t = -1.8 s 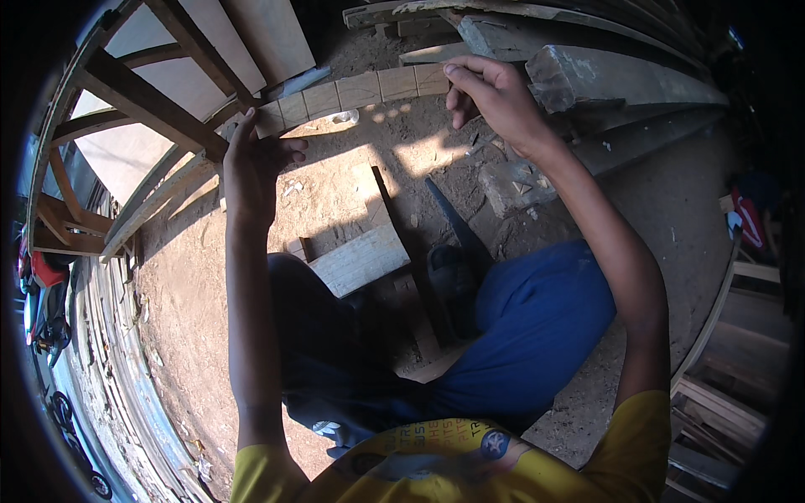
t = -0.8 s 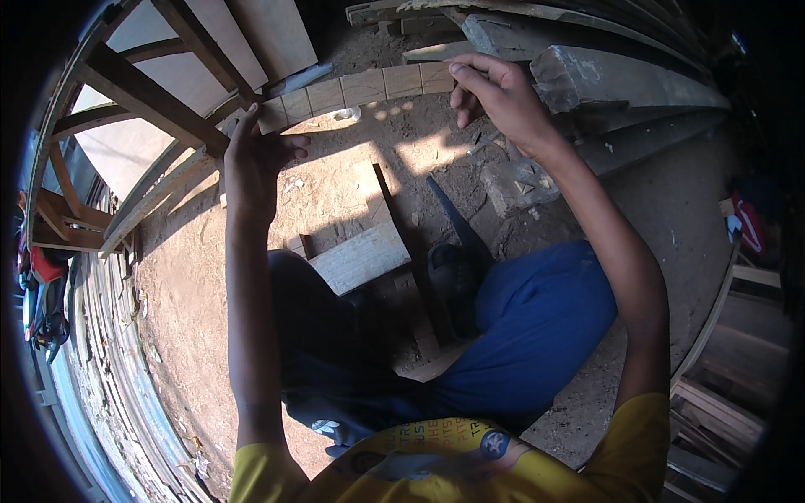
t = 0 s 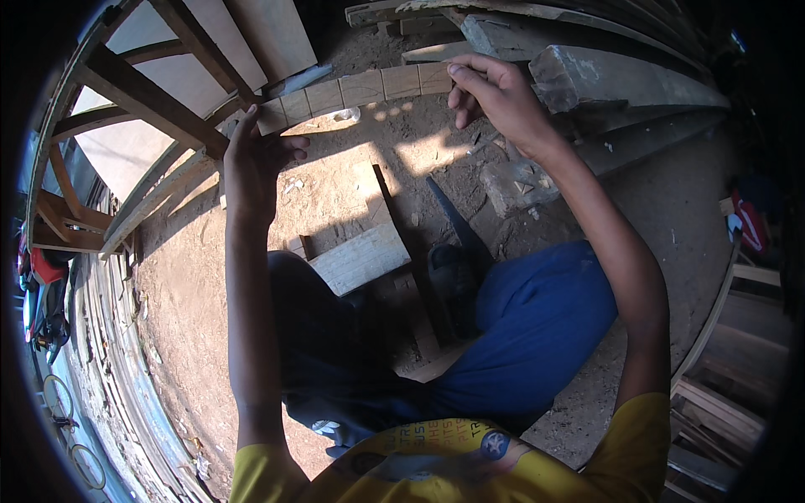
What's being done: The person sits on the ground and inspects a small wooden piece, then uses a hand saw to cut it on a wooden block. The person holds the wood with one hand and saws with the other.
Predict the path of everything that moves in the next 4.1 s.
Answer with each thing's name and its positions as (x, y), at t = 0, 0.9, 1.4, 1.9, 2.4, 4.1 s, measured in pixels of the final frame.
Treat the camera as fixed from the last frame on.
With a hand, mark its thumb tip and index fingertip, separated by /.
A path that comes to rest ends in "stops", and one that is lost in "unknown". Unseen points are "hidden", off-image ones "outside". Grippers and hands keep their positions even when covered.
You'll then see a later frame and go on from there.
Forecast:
small wooden strip with cross grooves: (358, 88) (386, 99) (397, 108) (394, 109) (399, 109) (411, 88)
left hand: (257, 111)/(273, 115) (165, 96)/(192, 45) (83, 393)/(39, 200) (115, 428)/(68, 242) (118, 440)/(68, 242) (187, 28)/(233, 5)
right hand: (451, 70)/(440, 74) (451, 71)/(442, 75) (465, 74)/(451, 78) (462, 74)/(449, 77) (467, 74)/(453, 77) (481, 61)/(466, 67)

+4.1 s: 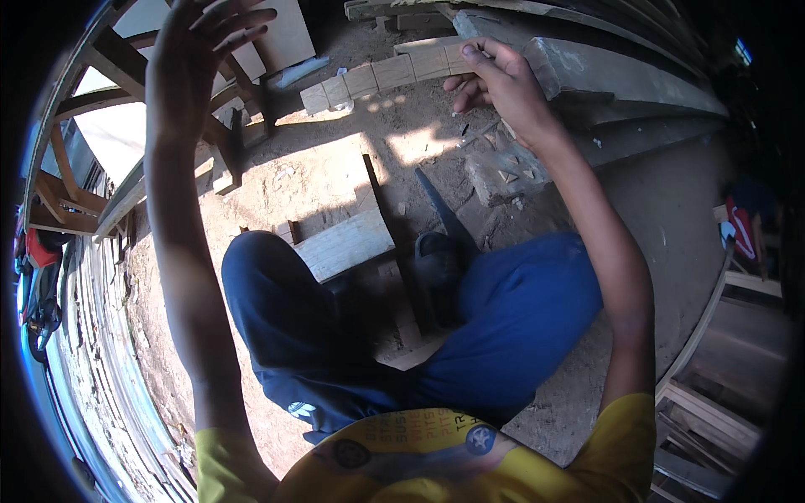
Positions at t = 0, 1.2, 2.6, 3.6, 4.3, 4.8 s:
small wooden strip with cross grooves: (390, 73) (356, 71) (361, 70) (356, 65) stops
left hand: (185, 12)/outside (283, 101)/(289, 86) (277, 94)/(304, 93) (291, 97)/(288, 82) (286, 101)/(280, 77) (286, 101)/(280, 76)
right hand: (457, 47)/(444, 54) (445, 55)/(432, 57) (448, 62)/(439, 46) (455, 60)/(448, 42) (459, 56)/(450, 40) (465, 50)/(457, 42)

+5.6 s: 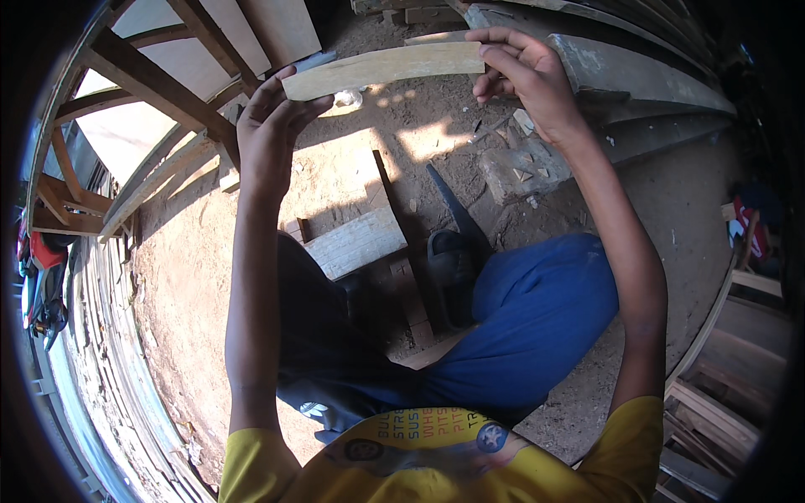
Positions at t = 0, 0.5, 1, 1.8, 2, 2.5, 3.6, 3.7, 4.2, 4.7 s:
small wooden strip with cross grooves: (382, 64) (385, 64) (387, 68) (386, 67) (384, 64) (383, 66) (395, 93) (400, 122) (392, 164) (364, 160)
left hand: (300, 98)/(295, 74) (310, 98)/(302, 72) (307, 99)/(302, 73) (309, 97)/(300, 71) (305, 96)/(298, 73) (295, 93)/(295, 80) (308, 106)/(359, 108) (322, 105)/(379, 122) (401, 128)/(418, 158) (372, 132)/(380, 149)
right hand: (484, 50)/(467, 40) (485, 47)/(468, 41) (494, 38)/(473, 42) (490, 48)/(468, 43) (490, 45)/(468, 41) (485, 48)/(465, 38) (490, 53)/(481, 23) (478, 64)/(465, 34) (502, 65)/(487, 28) (514, 292)/(515, 280)

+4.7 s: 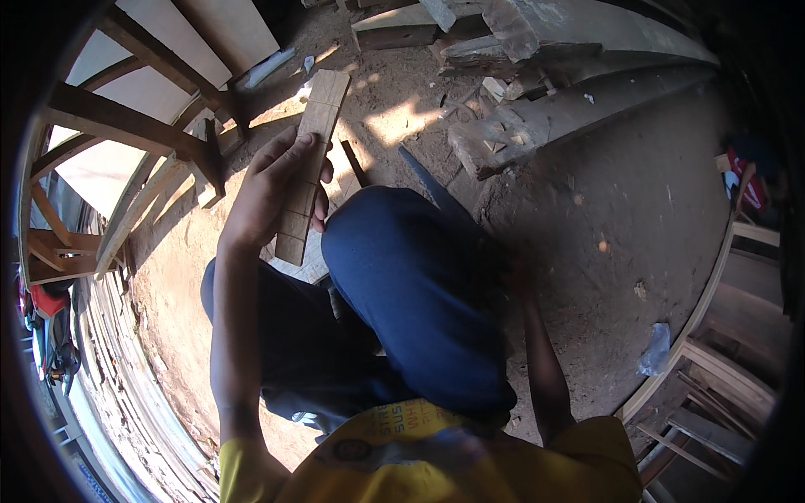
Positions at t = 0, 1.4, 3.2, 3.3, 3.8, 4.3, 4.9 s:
small wooden strip with cross grooves: (311, 161) (318, 203) (297, 242) (293, 235) (284, 223) (275, 226) (266, 228)
hand saw with blue cord on its handle: (450, 205) (443, 214) (315, 245) (314, 236) (321, 237) (325, 244) (321, 247)
left hand: (312, 130)/(328, 146) (308, 158)/(335, 164) (290, 162)/(315, 194) (288, 159)/(312, 189) (275, 153)/(307, 164) (265, 152)/(292, 167) (260, 151)/(289, 162)
right hand: (507, 269)/(508, 255) (493, 266)/(493, 265) (433, 346)/(452, 336) (431, 341)/(451, 333) (436, 341)/(451, 333) (440, 347)/(443, 332) (439, 348)/(439, 332)

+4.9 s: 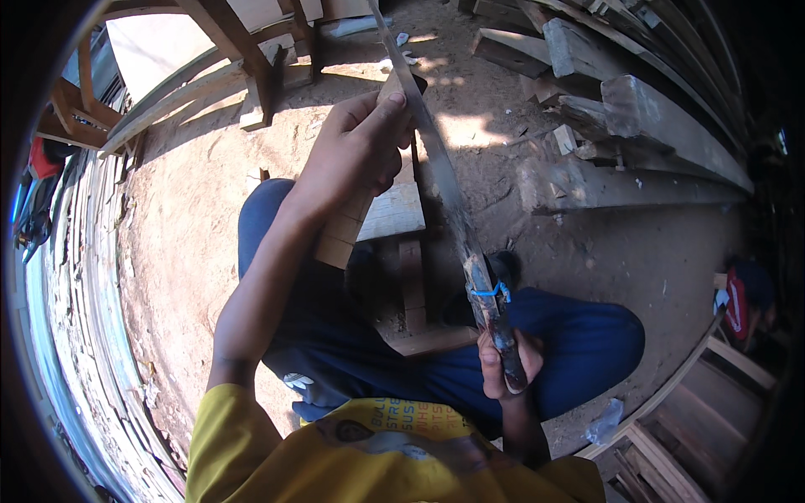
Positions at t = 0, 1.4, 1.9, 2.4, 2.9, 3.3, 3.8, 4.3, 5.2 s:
small wooden strip with cross grooves: (365, 172) (395, 222) (398, 213) (407, 205) stops
hand saw with blue cord on its handle: (455, 216) (470, 206) (428, 200) (433, 204) (424, 211) (426, 212) (427, 217) (428, 221) (431, 229)
left hand: (407, 97)/(415, 122) (408, 198)/(401, 193) (405, 203)/(401, 191) (407, 206)/(406, 194) stops
right hand: (480, 348)/(480, 334) (477, 297)/(475, 303) (437, 260)/(439, 270) (438, 257)/(439, 269) (434, 263)/(438, 273) (436, 263)/(436, 268) (436, 268)/(439, 277) (437, 275)/(440, 284) (441, 281)/(443, 291)

